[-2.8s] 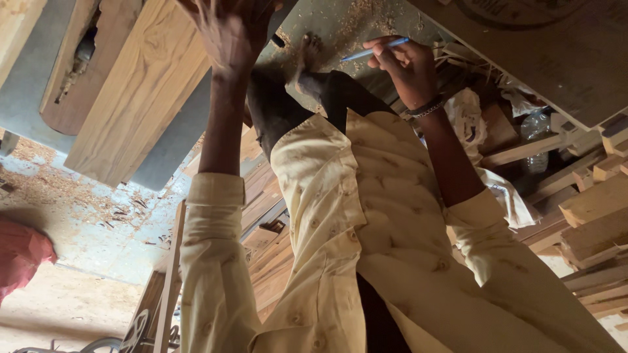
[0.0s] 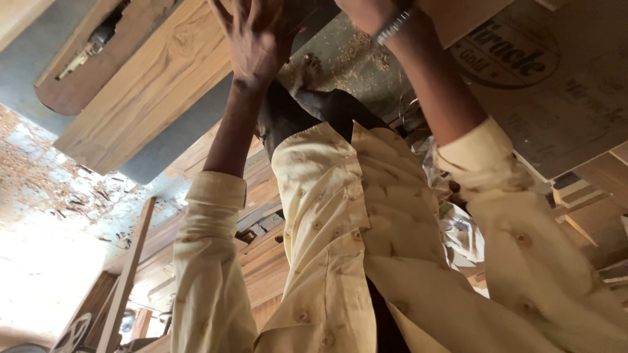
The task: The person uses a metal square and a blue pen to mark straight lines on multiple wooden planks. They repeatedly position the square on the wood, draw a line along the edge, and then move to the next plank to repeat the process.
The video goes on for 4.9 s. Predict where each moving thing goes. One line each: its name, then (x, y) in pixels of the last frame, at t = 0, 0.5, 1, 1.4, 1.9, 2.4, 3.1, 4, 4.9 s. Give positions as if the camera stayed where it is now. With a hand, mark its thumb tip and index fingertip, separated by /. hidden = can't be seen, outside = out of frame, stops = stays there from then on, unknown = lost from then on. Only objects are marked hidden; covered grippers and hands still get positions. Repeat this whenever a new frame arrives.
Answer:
blue pen: hidden (336, 5) outside (388, 28) (267, 79) (193, 70) (188, 50) (175, 49) (85, 89)
metal try square: hidden hidden hidden (256, 21) (172, 101) (152, 102) (141, 72) (143, 85) (150, 90)
left hand: (293, 29)/outside (294, 30)/outside (276, 14)/outside (254, 48)/(238, 30) (201, 120)/(206, 113) (171, 120)/(184, 112) (170, 90)/(185, 89) (162, 104)/(179, 98) (161, 100)/(179, 96)

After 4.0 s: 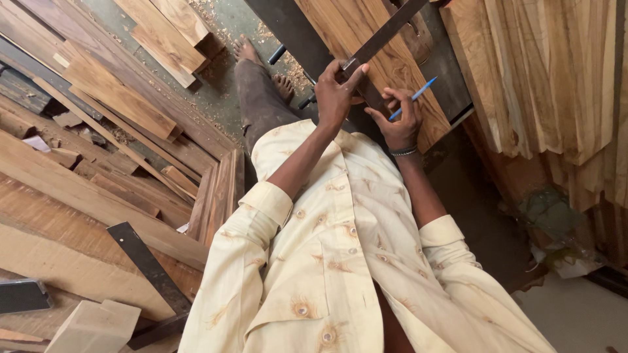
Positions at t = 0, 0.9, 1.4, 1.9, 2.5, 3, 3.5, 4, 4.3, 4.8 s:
blue pen: (413, 98) (411, 24) (431, 8) (387, 40) (405, 86) (398, 83) (398, 88) (399, 88) (418, 88) (394, 27)
right hand: (366, 108)/(387, 89) (403, 11)/(392, 30) (422, 0)/(413, 20) (380, 31)/(374, 46) (364, 111)/(383, 87) (360, 104)/(376, 84) (360, 106)/(377, 89) (360, 106)/(376, 94) (397, 91)/(408, 66) (396, 11)/(385, 25)

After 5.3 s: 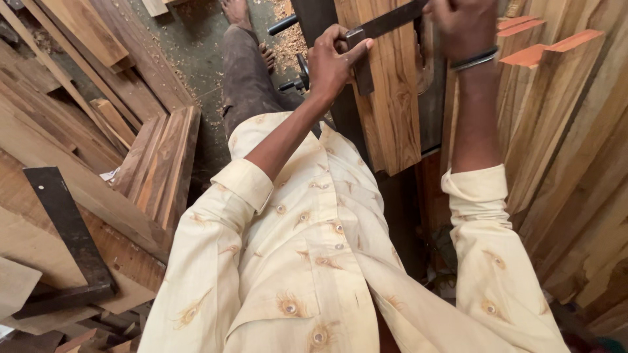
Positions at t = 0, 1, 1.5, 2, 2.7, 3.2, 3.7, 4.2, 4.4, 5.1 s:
blue pen: (414, 8) (420, 11) (413, 141) (415, 168) (386, 212) (382, 228) (405, 232) (424, 194) (441, 139) outside
metal try square: (378, 26) (381, 57) (399, 114) (412, 142) (388, 192) (389, 206) (413, 211) (431, 167) (431, 110) outside
wide wood-grain plank: (391, 49) (391, 49) (391, 49) (391, 49) (422, 48) (503, 94) (386, 31) outside outside outside
left hand: (370, 44)/(352, 47) (366, 69)/(357, 59) (238, 152)/(299, 116) (317, 87)/(379, 112) (369, 80)/(430, 52) (434, 95)/(498, 29) (358, 2)/outside outside outside outside

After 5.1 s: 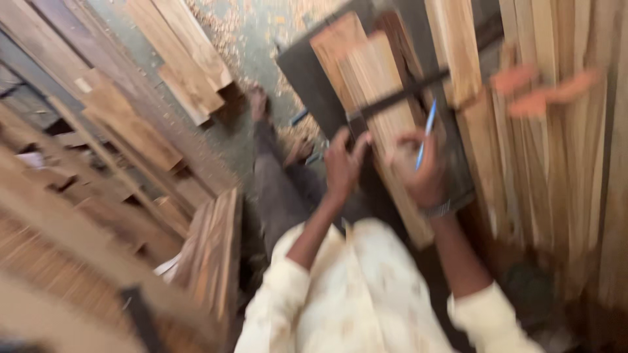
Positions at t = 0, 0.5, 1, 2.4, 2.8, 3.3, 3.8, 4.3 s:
blue pen: (426, 135) (415, 134) (416, 144) (408, 104) (412, 97) (420, 96) (459, 92) (419, 128)
metal try square: (385, 103) (388, 91) (395, 101) (389, 101) (383, 105) (384, 101) (386, 102) (398, 94)
left hand: (370, 134)/(355, 136) (372, 108)/(359, 117) (377, 111)/(365, 107) (378, 115)/(366, 110) (376, 116)/(364, 111) (374, 115)/(362, 110) (372, 118)/(362, 113) (382, 104)/(371, 100)
right hand: (392, 152)/(408, 133) (372, 156)/(394, 135) (372, 164)/(393, 145) (408, 99)/(404, 102) (405, 93)/(404, 93) (413, 92)/(410, 92) (450, 96)/(446, 92) (373, 157)/(403, 124)

